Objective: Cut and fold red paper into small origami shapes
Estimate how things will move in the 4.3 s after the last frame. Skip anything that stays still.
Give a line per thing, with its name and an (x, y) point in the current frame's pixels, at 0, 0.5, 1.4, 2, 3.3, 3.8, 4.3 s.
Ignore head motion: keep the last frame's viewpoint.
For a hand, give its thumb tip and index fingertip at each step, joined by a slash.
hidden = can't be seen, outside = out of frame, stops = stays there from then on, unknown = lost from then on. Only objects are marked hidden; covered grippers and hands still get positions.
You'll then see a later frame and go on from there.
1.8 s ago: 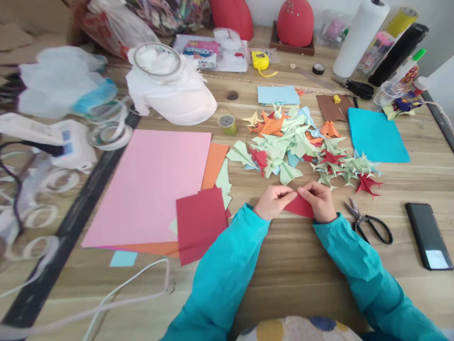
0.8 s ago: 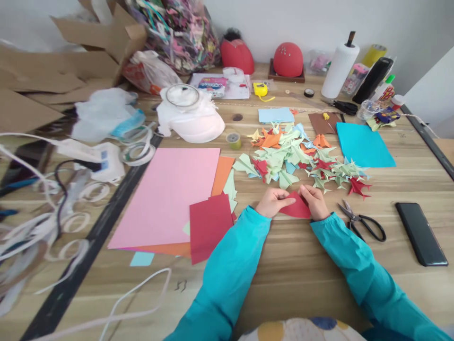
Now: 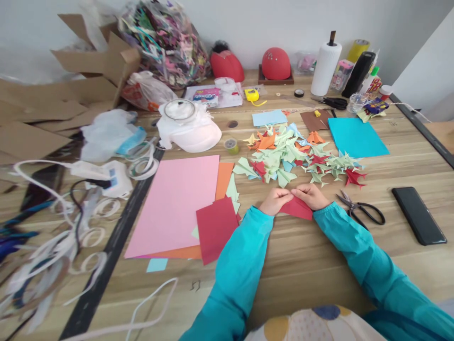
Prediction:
small folded red paper: (297, 208) (296, 208) (297, 204) (299, 221) (296, 227) stops
left hand: (296, 195)/(289, 204) (292, 197)/(288, 206) (281, 216)/(281, 220) (296, 212)/(293, 210) (299, 217)/(295, 213) (298, 215)/(295, 213) (295, 212)/(295, 211)
right hand: (292, 191)/(302, 200) (291, 192)/(302, 200) (293, 190)/(301, 198) (295, 206)/(301, 213) (297, 217)/(303, 223) (296, 219)/(298, 223) (297, 218)/(296, 220)

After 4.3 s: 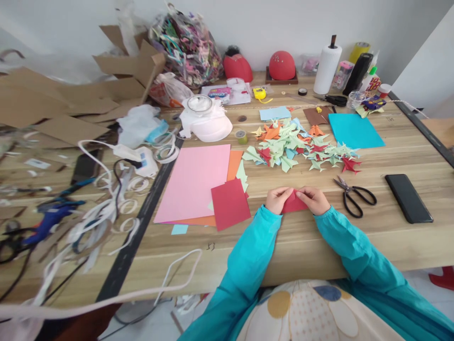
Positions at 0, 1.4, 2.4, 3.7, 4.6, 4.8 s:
small folded red paper: (294, 204) (295, 205) (296, 207) (301, 198) stops
left hand: (295, 189)/(295, 190) (293, 188)/(296, 192) (297, 189)/(290, 199) (298, 192)/(284, 203) (299, 193)/(293, 201) (299, 193)/(286, 204)

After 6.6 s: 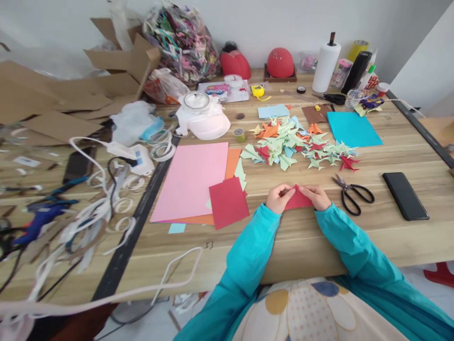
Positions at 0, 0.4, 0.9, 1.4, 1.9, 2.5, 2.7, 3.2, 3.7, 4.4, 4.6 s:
left hand: (297, 190)/(294, 193) (297, 190)/(294, 193) (291, 185)/(288, 188) (290, 185)/(288, 183) (295, 190)/(295, 185) (298, 191)/(296, 186) stops
right hand: (299, 188)/(298, 197) (297, 191)/(295, 198) (297, 189)/(298, 199) (298, 188)/(297, 181) (301, 187)/(300, 188) (300, 188)/(305, 174) (299, 189)/(303, 175) (299, 191)/(300, 179) (300, 191)/(301, 182) stops

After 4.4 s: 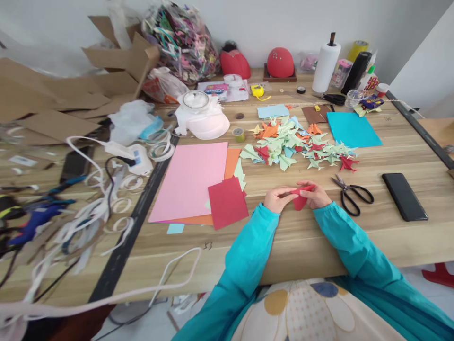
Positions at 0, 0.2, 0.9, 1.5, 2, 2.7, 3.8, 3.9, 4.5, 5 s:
left hand: (299, 196)/(298, 189) (299, 196)/(298, 189) (299, 196)/(299, 192) (300, 196)/(299, 191) (297, 190)/(295, 188) stops

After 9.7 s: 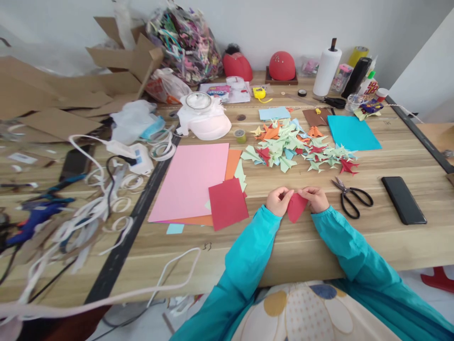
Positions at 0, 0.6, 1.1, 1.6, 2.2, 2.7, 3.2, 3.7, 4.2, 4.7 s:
small folded red paper: (296, 206) (295, 205) (297, 205) (296, 206) (291, 207) (291, 206) (291, 204) (297, 202) (298, 201) (296, 192)
left hand: (295, 191)/(291, 199) (294, 189)/(290, 197) (297, 193)/(294, 196) (295, 193)/(292, 199) (293, 189)/(290, 198) (289, 185)/(288, 197) (293, 188)/(286, 199) (293, 188)/(290, 195) (294, 189)/(292, 195) (290, 185)/(286, 186)
right hand: (298, 191)/(300, 197) (299, 190)/(298, 192) (299, 189)/(299, 197) (297, 192)/(297, 197) (291, 199)/(292, 200) (293, 198)/(295, 201) (293, 197)/(295, 199) (297, 193)/(299, 194) (298, 192)/(300, 194) (297, 193)/(295, 188)

